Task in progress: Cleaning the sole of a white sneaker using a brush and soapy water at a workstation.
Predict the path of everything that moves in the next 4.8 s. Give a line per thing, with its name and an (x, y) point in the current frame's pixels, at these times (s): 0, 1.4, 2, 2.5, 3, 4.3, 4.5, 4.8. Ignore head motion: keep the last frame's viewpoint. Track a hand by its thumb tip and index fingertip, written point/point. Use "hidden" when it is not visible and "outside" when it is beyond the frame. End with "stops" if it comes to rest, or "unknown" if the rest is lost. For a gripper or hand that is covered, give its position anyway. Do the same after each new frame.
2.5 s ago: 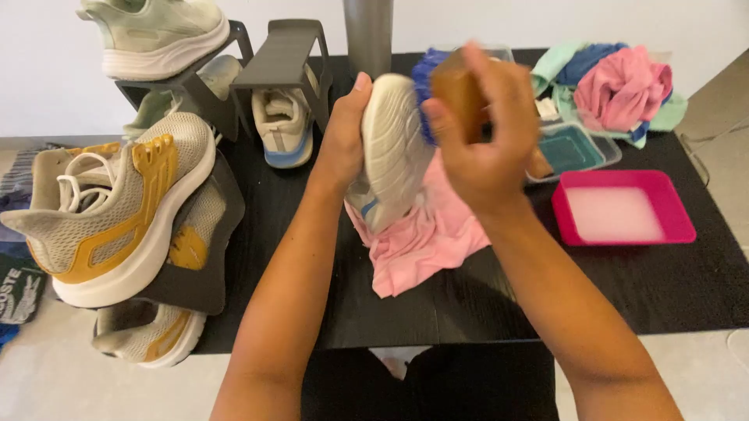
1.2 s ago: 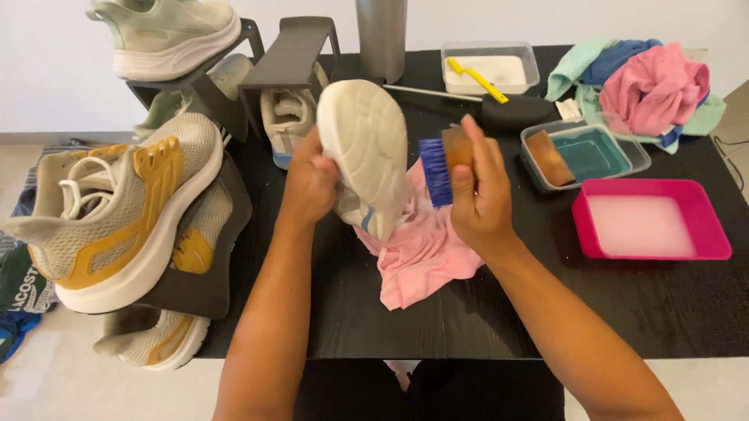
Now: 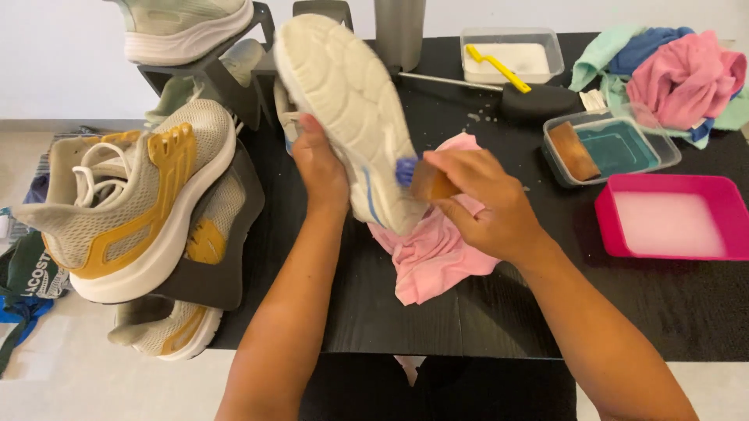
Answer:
white sneaker with blue trim: (349, 123) (340, 116) (326, 118) (342, 118) (340, 120) (327, 120) (324, 121) (347, 123)
wooden brush with blue bristles: (426, 179) (432, 194) (437, 188) (445, 184) (447, 185) (440, 195) (432, 204) (421, 209)
left hand: (304, 118)/(334, 100) (285, 96)/(323, 85) (263, 99)/(305, 91) (286, 95)/(325, 89) (277, 107)/(319, 85) (263, 110)/(305, 100) (257, 112)/(301, 91) (300, 105)/(333, 98)
right hand: (434, 197)/(432, 157) (445, 214)/(438, 179) (448, 200)/(439, 182) (456, 198)/(451, 168) (457, 198)/(448, 174) (446, 205)/(443, 183) (442, 215)/(438, 195) (427, 220)/(421, 205)

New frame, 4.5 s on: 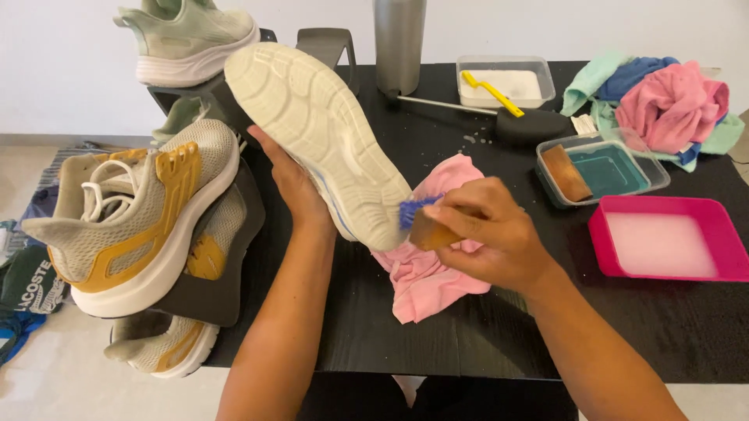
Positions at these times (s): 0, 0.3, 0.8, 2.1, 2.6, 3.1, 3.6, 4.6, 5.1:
white sneaker with blue trim: (322, 143) (344, 145) (347, 149) (345, 148) (371, 153) (336, 141) (338, 152) (358, 157) (375, 165)
wooden brush with blue bristles: (426, 223) (416, 228) (425, 231) (433, 215) (427, 216) (434, 211) (469, 193) (405, 217) (410, 230)
left hand: (258, 135)/(301, 114) (299, 128)/(331, 120) (294, 121)/(326, 114) (290, 120)/(326, 114) (331, 131)/(367, 133) (280, 120)/(315, 106) (305, 151)/(347, 133) (287, 142)/(336, 117) (314, 160)/(363, 154)
right hand: (435, 234)/(431, 215) (422, 239)/(415, 224) (437, 238)/(425, 225) (439, 224)/(437, 201) (430, 227)/(430, 197) (436, 220)/(430, 197) (460, 204)/(481, 158) (401, 240)/(415, 197) (416, 242)/(416, 219)

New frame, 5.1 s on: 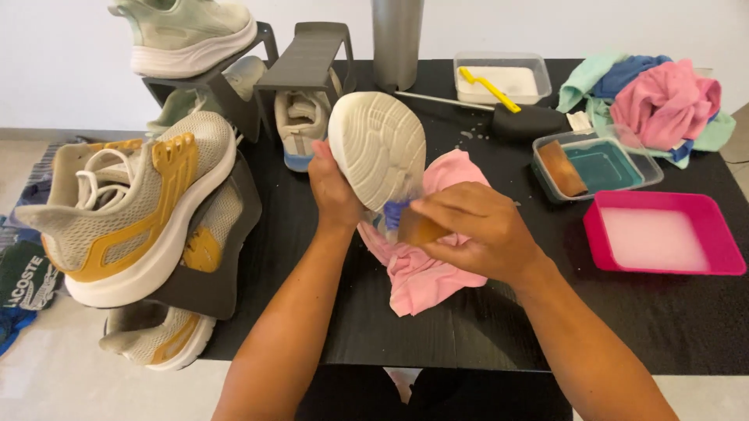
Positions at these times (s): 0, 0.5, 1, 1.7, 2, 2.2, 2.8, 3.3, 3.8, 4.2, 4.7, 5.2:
white sneaker with blue trim: (376, 158) (389, 169) (376, 161) (360, 156) (355, 161) (317, 162) (513, 195) (507, 220) (466, 198) (440, 184) (437, 187) (425, 194)
wooden brush with blue bristles: (411, 222) (420, 207) (399, 170) (401, 200) (423, 244) (537, 205) (674, 215) (691, 214) outside (733, 219) (744, 215) (460, 158)
left hand: (315, 151)/(363, 147) (332, 146)/(389, 147) (325, 139)/(370, 167) (297, 135)/(340, 112) (300, 146)/(343, 151) (290, 164)/(336, 171) (465, 160)/(484, 192) (467, 181)/(492, 200) (440, 186)/(426, 215) (385, 177)/(420, 151) (381, 177)/(422, 162) (385, 171)/(420, 140)
right hand: (416, 234)/(416, 211) (423, 228)/(432, 193) (411, 183)/(398, 168) (408, 218)/(396, 204) (438, 260)/(423, 241) (532, 230)/(551, 181) (665, 238)/(671, 196) (679, 234)/(693, 192) (728, 220)/outside (721, 215)/outside (745, 208)/outside (456, 172)/(473, 121)

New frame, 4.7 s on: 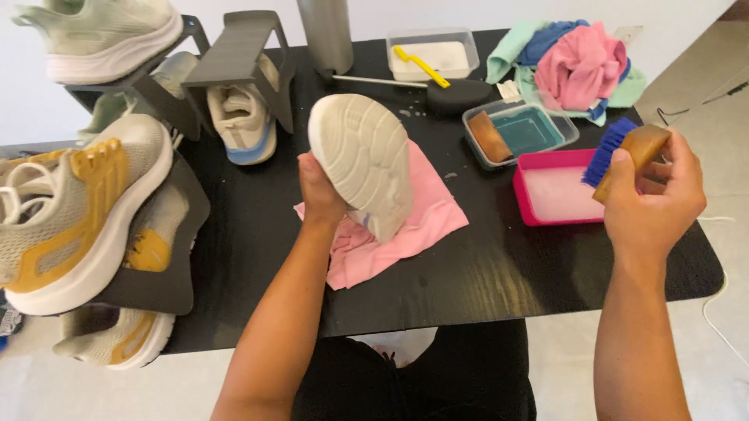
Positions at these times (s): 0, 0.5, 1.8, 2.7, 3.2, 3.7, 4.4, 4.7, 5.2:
white sneaker with blue trim: (364, 164) (342, 171) (337, 163) (348, 177) (354, 179) (354, 180) (357, 161) (384, 160) (393, 150)
wooden brush with blue bristles: (624, 160) (355, 135) (391, 165) (350, 122) (383, 123) (376, 144) (376, 119) (420, 107) (439, 86)
left hand: (306, 160)/(350, 142) (297, 154)/(335, 122) (270, 139)/(316, 112) (286, 150)/(335, 131) (307, 174)/(337, 117) (310, 163)/(339, 113) (327, 104)/(351, 74) (380, 108)/(394, 74) (389, 91)/(400, 64)
right hand: (624, 154)/(669, 128) (357, 148)/(357, 100) (389, 173)/(397, 136) (347, 139)/(347, 92) (397, 132)/(392, 76) (371, 152)/(376, 99) (371, 113)/(379, 45) (425, 100)/(447, 30) (442, 67)/(457, 12)

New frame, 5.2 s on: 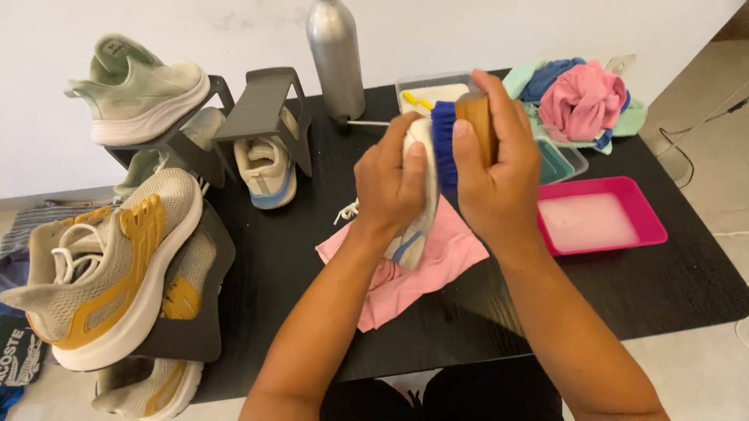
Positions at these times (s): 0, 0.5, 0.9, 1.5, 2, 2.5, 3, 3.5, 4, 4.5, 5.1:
white sneaker with blue trim: (419, 196) (408, 195) (392, 196) (390, 185) (380, 199) (391, 198) (396, 193) (393, 187) (390, 187) (383, 200) (343, 204)
wooden brush with blue bristles: (462, 140) (444, 160) (415, 147) (390, 212) (377, 163) (408, 171) (441, 145) (445, 161) (436, 181) (434, 196) (388, 191)
left hand: (415, 145)/(421, 118) (400, 142)/(413, 116) (374, 135)/(392, 111) (363, 132)/(401, 116) (355, 127)/(398, 119) (371, 130)/(410, 123) (370, 131)/(414, 126) (368, 134)/(410, 123) (364, 137)/(404, 124) (389, 203)/(368, 148) (319, 222)/(325, 160)
right hand: (464, 125)/(475, 76) (443, 151)/(458, 103) (408, 136)/(418, 86) (383, 229)/(373, 204) (380, 181)/(384, 142) (404, 186)/(414, 139) (438, 156)/(460, 109) (439, 172)/(466, 123) (422, 194)/(457, 154) (431, 200)/(456, 160) (388, 201)/(411, 155)

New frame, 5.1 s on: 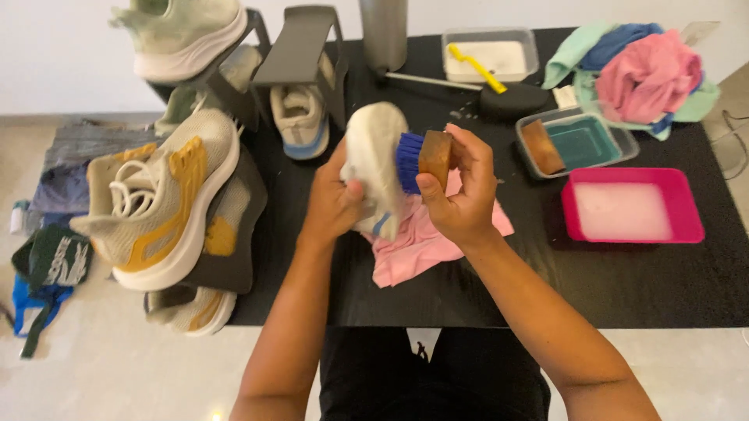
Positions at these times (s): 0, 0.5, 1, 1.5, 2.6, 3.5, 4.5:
white sneaker with blue trim: (377, 170) (353, 172) (339, 137) (364, 74) (353, 51) (385, 69) (414, 84)
wooden brush with blue bristles: (424, 163) (389, 183) (395, 162) (433, 70) (411, 81) (452, 41) (466, 25)
left hand: (354, 187)/(363, 121) (321, 190)/(354, 171) (309, 154)/(345, 115) (314, 60)/(355, 7) (302, 35)/(345, 21) (321, 45)/(371, 21) (363, 2)/(430, 7)
right hand: (423, 173)/(453, 128) (380, 191)/(417, 146) (375, 174)/(408, 126) (417, 77)/(445, 18) (410, 96)/(408, 51) (453, 52)/outside (471, 18)/outside

